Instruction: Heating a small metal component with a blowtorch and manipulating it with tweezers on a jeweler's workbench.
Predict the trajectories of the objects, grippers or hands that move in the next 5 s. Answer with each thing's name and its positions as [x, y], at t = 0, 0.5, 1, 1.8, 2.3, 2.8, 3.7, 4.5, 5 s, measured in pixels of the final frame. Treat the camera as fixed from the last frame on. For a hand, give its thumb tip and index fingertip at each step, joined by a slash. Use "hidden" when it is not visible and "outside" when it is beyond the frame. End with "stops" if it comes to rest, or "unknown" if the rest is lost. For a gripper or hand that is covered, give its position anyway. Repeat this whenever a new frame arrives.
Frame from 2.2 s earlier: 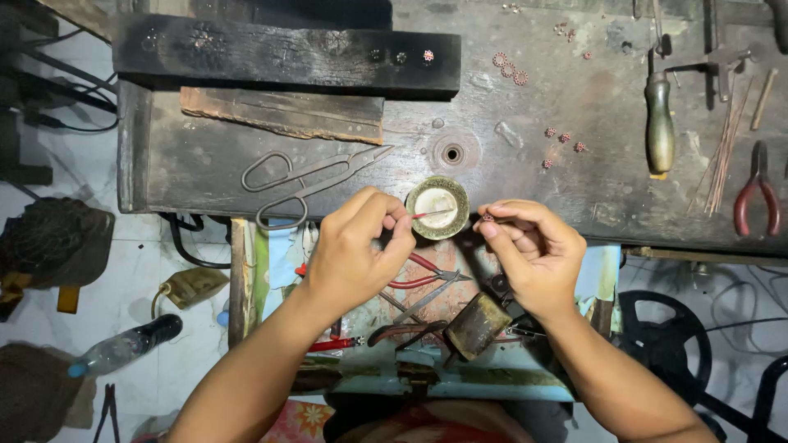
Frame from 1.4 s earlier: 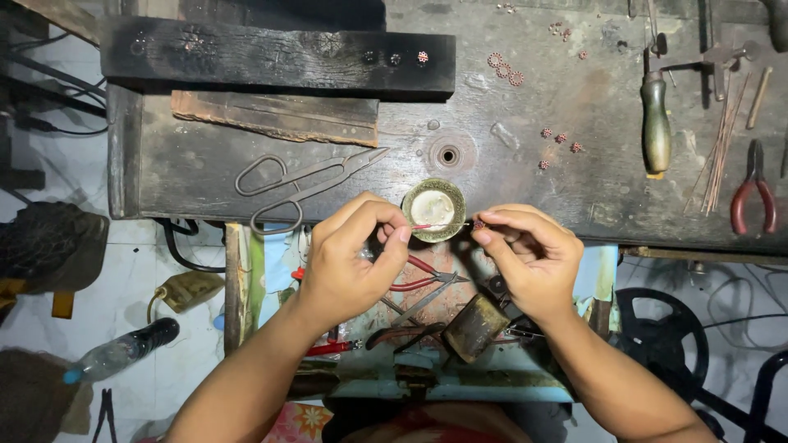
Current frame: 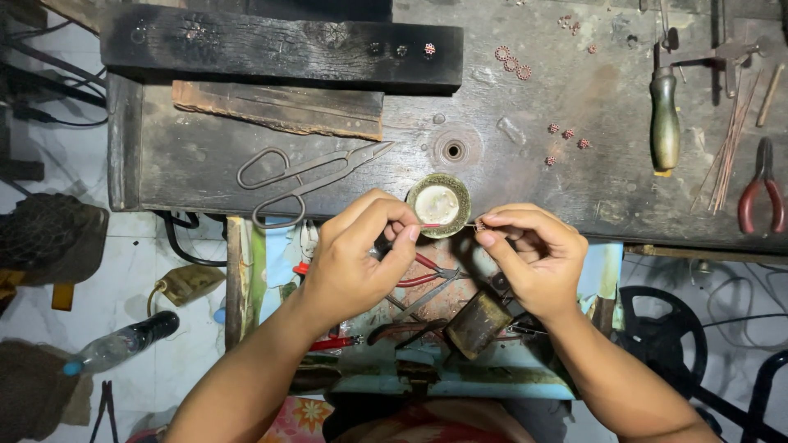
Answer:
thin red-handled applicator: [443, 225] [443, 225] [443, 225] [443, 226] [443, 224] [428, 206] [435, 212] [443, 221] [440, 220]
left hand: [415, 224]/[417, 229] [417, 224]/[418, 229] [416, 223]/[417, 228] [417, 224]/[418, 229] [416, 225]/[418, 230] [403, 211]/[403, 217] [411, 217]/[407, 224] [418, 223]/[416, 228] [415, 224]/[416, 228]

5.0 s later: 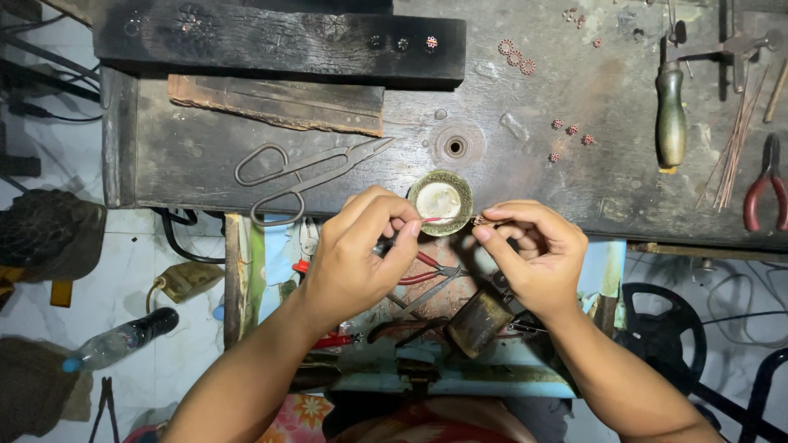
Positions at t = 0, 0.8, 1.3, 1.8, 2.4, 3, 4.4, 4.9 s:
thin red-handled applicator: [442, 218] [442, 222] [431, 207] [422, 206] [436, 211] stops
small copper flower bead: [478, 220] [476, 217] [476, 215] [478, 223] [468, 257] hidden [409, 36] [402, 40]
left hand: [415, 221]/[417, 226] [416, 222]/[418, 227] [402, 210]/[404, 215] [406, 210]/[405, 194] [465, 270]/[472, 255] [403, 144]/[408, 136] [405, 43]/[400, 31] [390, 150]/[370, 166]
right hand: [479, 228]/[489, 216] [478, 228]/[491, 217] [478, 226]/[491, 215] [479, 229]/[486, 221] [465, 260]/[475, 252] [488, 238]/[497, 228] [500, 244]/[505, 226] [512, 229]/[509, 219]

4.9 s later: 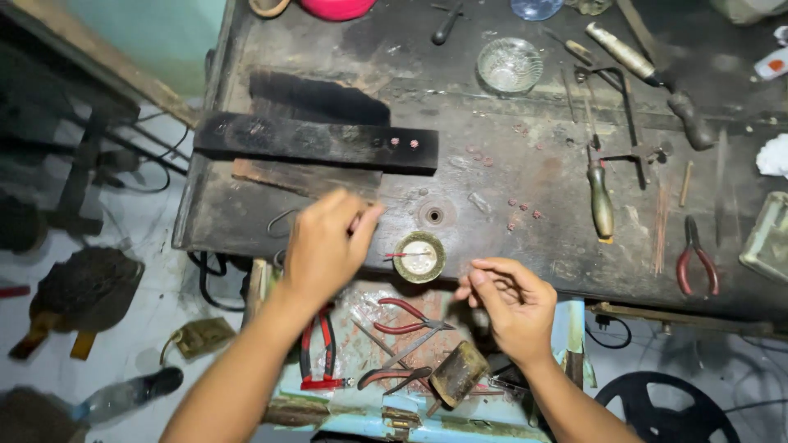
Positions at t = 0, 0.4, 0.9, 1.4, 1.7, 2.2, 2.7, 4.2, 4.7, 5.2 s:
thin red-handled applicator: [408, 255] [412, 252] [402, 252] [400, 252] [399, 244] [405, 243] [403, 244] [383, 224] [391, 207] [391, 207]
small copper flower bead: [510, 226] [510, 226] [510, 226] [483, 237] [464, 251] stops
left hand: [380, 211]/[366, 222] [391, 266]/[392, 245] [391, 262]/[393, 249] [389, 257]/[391, 252] [386, 251]/[388, 249] [388, 255]/[391, 253] [388, 255]/[390, 254] [369, 245]/[371, 242] [426, 278]/[406, 230] [414, 276]/[394, 227]
right hand: [474, 276]/[472, 268] [547, 235]/[559, 221] [510, 233]/[514, 221] [483, 245]/[485, 234] [466, 257]/[471, 244] [468, 260]/[473, 247] [465, 262]/[472, 245] [461, 264]/[467, 249] stops

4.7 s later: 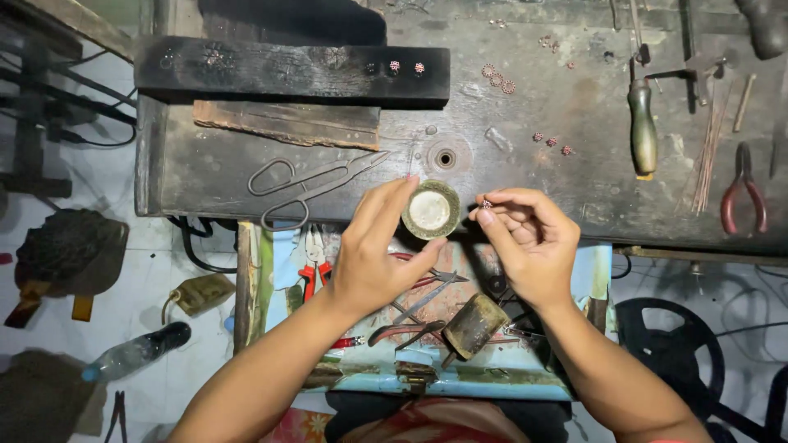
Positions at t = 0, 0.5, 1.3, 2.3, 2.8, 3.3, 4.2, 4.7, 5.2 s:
thin red-handled applicator: [410, 160] [410, 160] [410, 160] [410, 160] [410, 160] [413, 169] [418, 184] [419, 185] [425, 189]
left hand: [442, 236]/[417, 181] [427, 234]/[401, 178] [429, 236]/[405, 179] [448, 235]/[416, 183] [460, 232]/[421, 177] [383, 195]/[393, 190] [401, 193]/[401, 196] [406, 192]/[403, 198] [412, 194]/[407, 202]

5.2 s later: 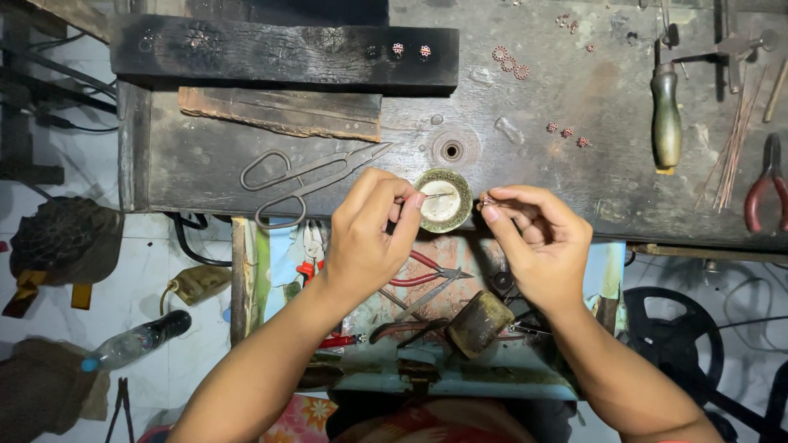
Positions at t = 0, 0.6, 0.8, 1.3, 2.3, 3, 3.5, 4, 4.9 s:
small copper flower bead: [486, 199] [477, 207] [476, 209] stops
left hand: [417, 192]/[412, 200] [415, 201]/[415, 207] [417, 202]/[417, 209] stops
right hand: [488, 210]/[497, 194] [479, 217]/[487, 202] [478, 220]/[486, 205] [475, 221]/[483, 211] stops

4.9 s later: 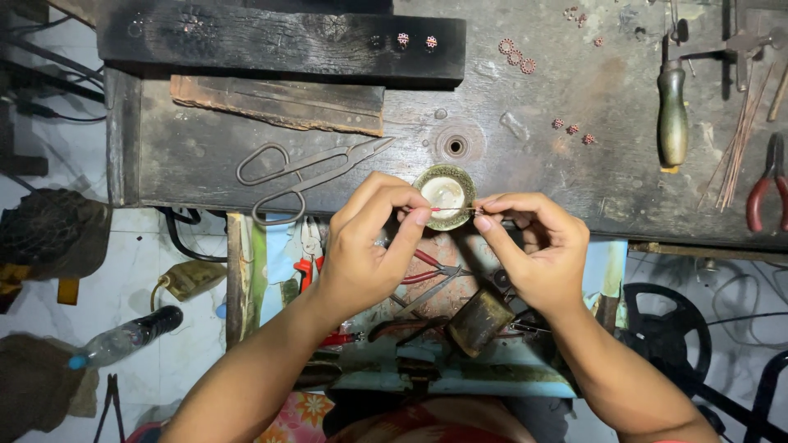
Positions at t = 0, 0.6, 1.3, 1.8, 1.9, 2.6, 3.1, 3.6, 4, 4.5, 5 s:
thin red-handled applicator: [448, 208] [448, 209] [435, 194] [437, 189] [437, 190] [442, 196] [448, 204] stops

